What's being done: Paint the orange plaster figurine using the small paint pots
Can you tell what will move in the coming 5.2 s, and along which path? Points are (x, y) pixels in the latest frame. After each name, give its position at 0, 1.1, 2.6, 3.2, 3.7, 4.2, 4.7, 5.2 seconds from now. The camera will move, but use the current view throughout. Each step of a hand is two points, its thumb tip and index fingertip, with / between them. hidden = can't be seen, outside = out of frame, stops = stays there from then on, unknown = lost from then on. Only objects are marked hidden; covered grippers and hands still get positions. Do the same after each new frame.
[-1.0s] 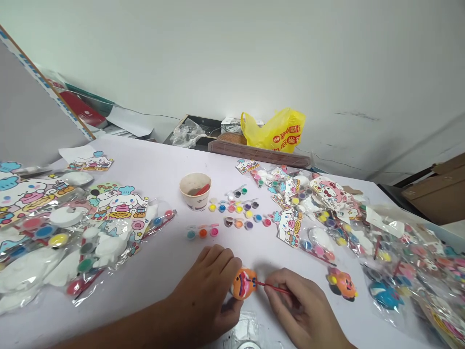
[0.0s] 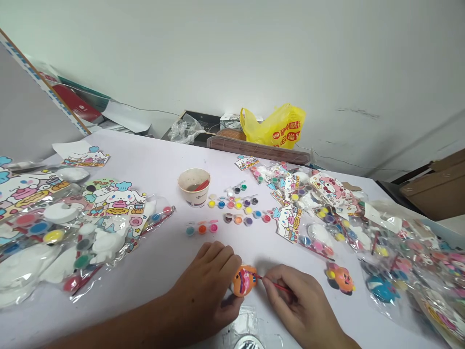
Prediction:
thin red paintbrush: (273, 282) (273, 287) (276, 295) stops
right hand: (266, 281)/(268, 293) (266, 283)/(270, 297) (268, 287)/(277, 305) stops

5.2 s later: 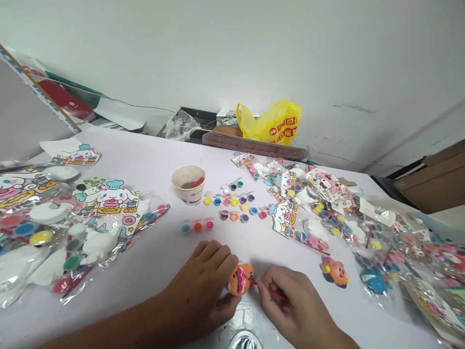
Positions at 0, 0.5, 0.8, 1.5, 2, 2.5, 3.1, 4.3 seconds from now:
thin red paintbrush: (271, 291) (271, 291) (271, 293) (270, 295) (270, 296) (270, 296) (269, 294) (264, 283)
right hand: (264, 283)/(273, 304) (263, 282)/(274, 305) (262, 285)/(276, 307) (264, 287)/(278, 307) (264, 288)/(274, 304) (264, 288)/(275, 305) (265, 290)/(274, 307) (266, 286)/(260, 292)

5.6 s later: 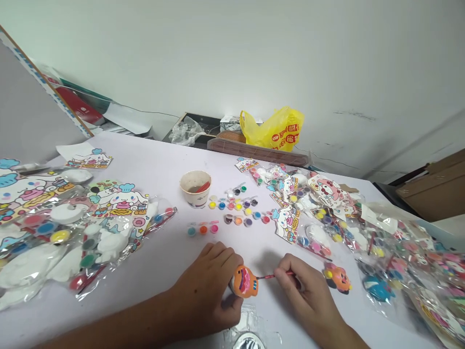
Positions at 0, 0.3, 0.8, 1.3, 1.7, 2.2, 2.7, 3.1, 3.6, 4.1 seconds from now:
thin red paintbrush: (276, 276) (258, 244) (228, 222) (229, 224) (228, 227) (229, 227) (227, 227) stops
left hand: (228, 296)/(238, 284) (232, 302)/(238, 282) (237, 304)/(237, 282) (239, 303)/(238, 281) (238, 304)/(239, 279) (238, 305)/(243, 274) (237, 303)/(245, 271) (236, 304)/(243, 276) (237, 303)/(243, 275) (235, 302)/(237, 282)
right hand: (275, 269)/(282, 286) (262, 240)/(265, 254) (224, 225)/(228, 231) (225, 226)/(229, 232) (223, 227)/(230, 233) (223, 227)/(229, 234) (222, 225)/(226, 233) (220, 226)/(224, 234) (222, 228)/(225, 235) (222, 222)/(226, 231)

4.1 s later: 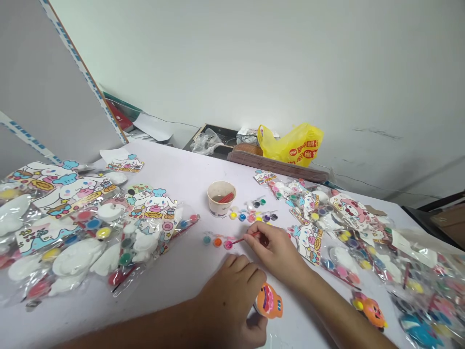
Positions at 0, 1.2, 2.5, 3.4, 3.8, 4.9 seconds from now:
thin red paintbrush: (248, 238) (293, 312) (295, 308) (300, 306) (296, 306) (295, 305)
left hand: (259, 322)/(260, 300) (252, 313)/(261, 303) stops
right hand: (246, 235)/(249, 244) (291, 302)/(305, 328) (295, 299)/(306, 322) (296, 299)/(308, 320) (295, 298)/(309, 321) (293, 294)/(310, 322)

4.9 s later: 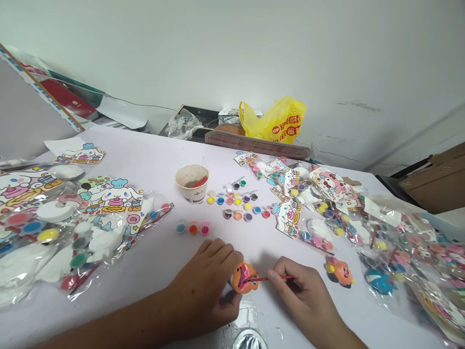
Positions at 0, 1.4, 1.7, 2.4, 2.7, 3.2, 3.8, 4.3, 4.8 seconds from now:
thin red paintbrush: (270, 278) (271, 280) (274, 274) (271, 275) (270, 275) (272, 271) (270, 277) (275, 259) (217, 224)
left hand: (227, 292)/(238, 282) (227, 292)/(238, 283) (226, 293)/(238, 283) (228, 294)/(238, 284) (227, 294)/(238, 284) (228, 294)/(239, 283) (227, 294)/(238, 285) (231, 295)/(238, 281) (240, 298)/(244, 268)
right hand: (267, 269)/(283, 291) (269, 271)/(283, 295) (273, 267)/(284, 288) (271, 268)/(282, 290) (269, 271)/(278, 289) (273, 271)/(277, 284) (270, 273)/(285, 296) (274, 257)/(277, 269) (216, 224)/(220, 231)

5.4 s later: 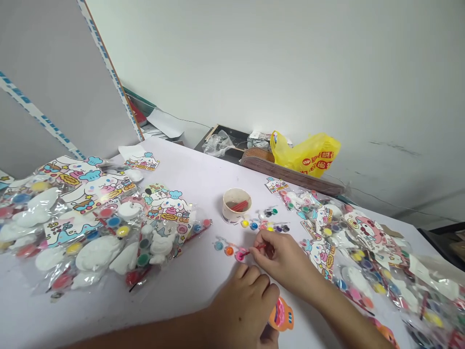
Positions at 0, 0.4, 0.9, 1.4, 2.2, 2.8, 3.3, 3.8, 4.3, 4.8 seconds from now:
thin red paintbrush: (258, 248) (262, 246) (263, 246) (297, 265) (314, 322) (311, 323) (315, 329) stops
left hand: (273, 333)/(273, 302) (273, 336)/(270, 311) (272, 335)/(269, 313) (271, 334)/(270, 314) (265, 323)/(278, 318) (264, 326)/(277, 321) stops
right hand: (255, 250)/(258, 258) (260, 248)/(264, 255) (259, 244)/(266, 253) (300, 265)/(301, 277) (317, 324)/(317, 338) (312, 323)/(312, 336) (316, 328)/(321, 348) (314, 327)/outside (313, 330)/outside (312, 326)/outside

